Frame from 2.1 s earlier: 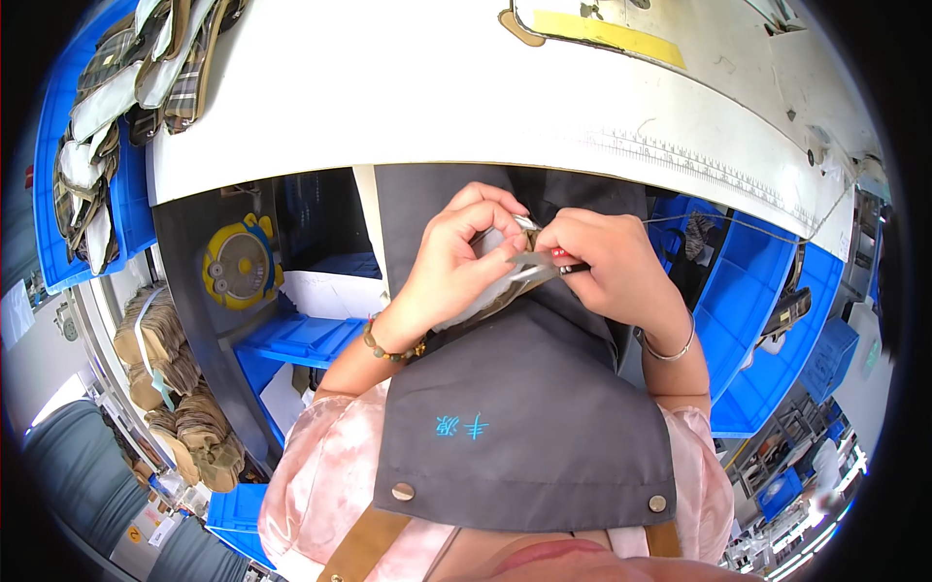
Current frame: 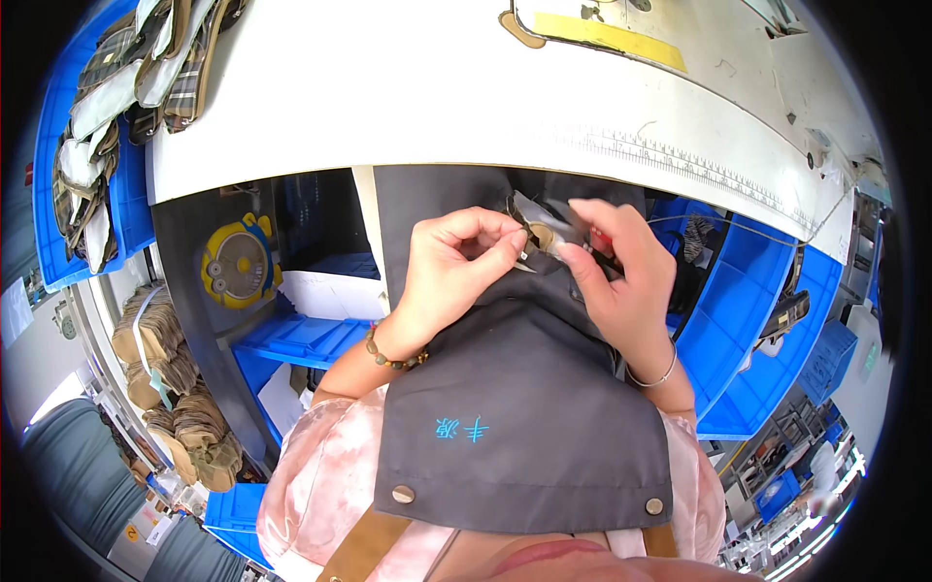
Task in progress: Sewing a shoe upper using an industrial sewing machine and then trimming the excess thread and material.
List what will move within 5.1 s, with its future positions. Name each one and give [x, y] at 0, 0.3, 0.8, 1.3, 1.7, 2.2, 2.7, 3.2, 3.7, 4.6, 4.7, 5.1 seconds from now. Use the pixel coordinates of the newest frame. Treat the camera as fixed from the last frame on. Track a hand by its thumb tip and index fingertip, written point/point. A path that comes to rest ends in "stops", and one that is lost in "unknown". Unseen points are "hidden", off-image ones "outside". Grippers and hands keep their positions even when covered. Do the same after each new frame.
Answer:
tan fabric shoe upper with white lining: [534, 239] [535, 237] [531, 236] [531, 236] [538, 237] [518, 229] [533, 237] [519, 233] [517, 233] [546, 218] [530, 214] [500, 202]
red-handled thread snips: [591, 237] [563, 240] [554, 232] [555, 232] [596, 231] [572, 227] [561, 234] [558, 234] [560, 231] [600, 196] [597, 197] [598, 225]
left hand: [519, 241]/[521, 235] [524, 241]/[524, 232] [522, 239]/[524, 232] [525, 240]/[524, 234] [529, 242]/[529, 235] [519, 246]/[517, 241] [520, 242]/[518, 239] [522, 248]/[520, 245] [522, 247]/[517, 245] [545, 287]/[546, 251] [543, 278]/[538, 252] [527, 254]/[524, 247]
right hand: [564, 242]/[573, 217] [576, 255]/[572, 226] [586, 251]/[568, 220] [587, 252]/[567, 219] [576, 238]/[578, 209] [556, 233]/[564, 215] [582, 254]/[576, 226] [584, 255]/[573, 226] [580, 249]/[573, 223] [574, 208]/[578, 217] [573, 208]/[577, 217] [579, 237]/[597, 217]

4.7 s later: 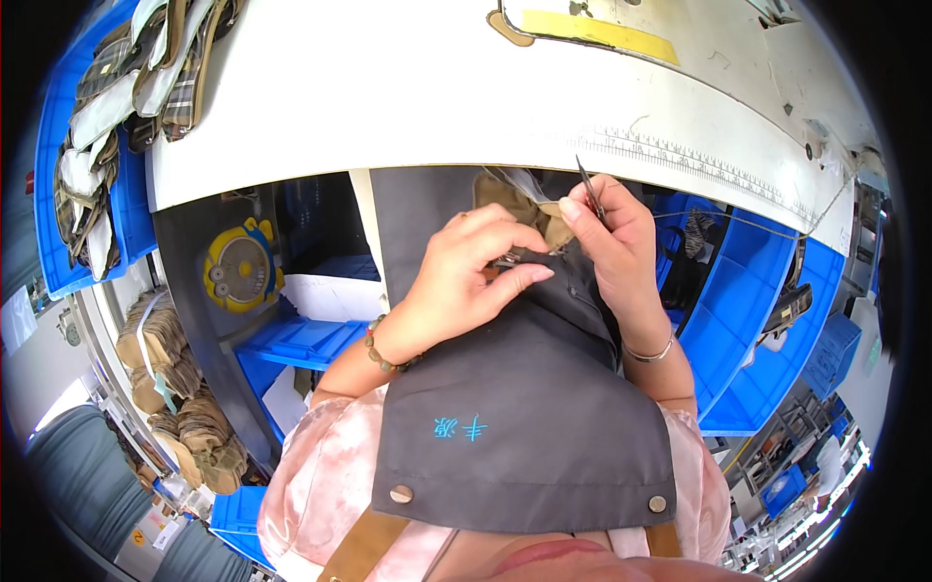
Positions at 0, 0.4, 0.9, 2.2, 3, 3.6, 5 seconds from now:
tan fabric shoe upper with white lining: [524, 212] [495, 201] [484, 198] [503, 205] [514, 267] [520, 265] [528, 266]
red-handled thread snips: [591, 194] [593, 221] [565, 238] [598, 252] [591, 213] [565, 228] [593, 215]
left hand: [540, 276]/[533, 250] [523, 252]/[519, 245] [518, 246]/[516, 241] [539, 258]/[545, 240] [516, 225]/[515, 227] [518, 225]/[514, 223] [514, 231]/[513, 239]
right hand: [567, 205]/[572, 214] [574, 234]/[591, 213] [593, 258]/[589, 228] [560, 246]/[552, 238] [580, 230]/[592, 191] [580, 244]/[578, 214] [564, 234]/[575, 243]

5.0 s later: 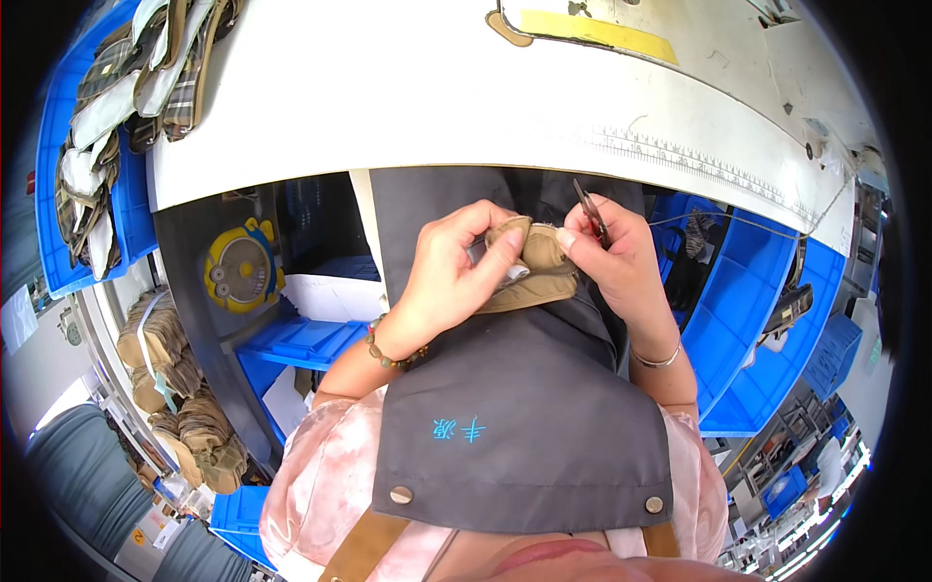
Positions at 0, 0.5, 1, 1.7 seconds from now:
red-handled thread snips: [593, 215] [566, 225] [561, 223] [554, 232]
right hand: [563, 234]/[574, 243] [571, 241]/[576, 210] [570, 237]/[572, 213] [554, 240]/[559, 229]

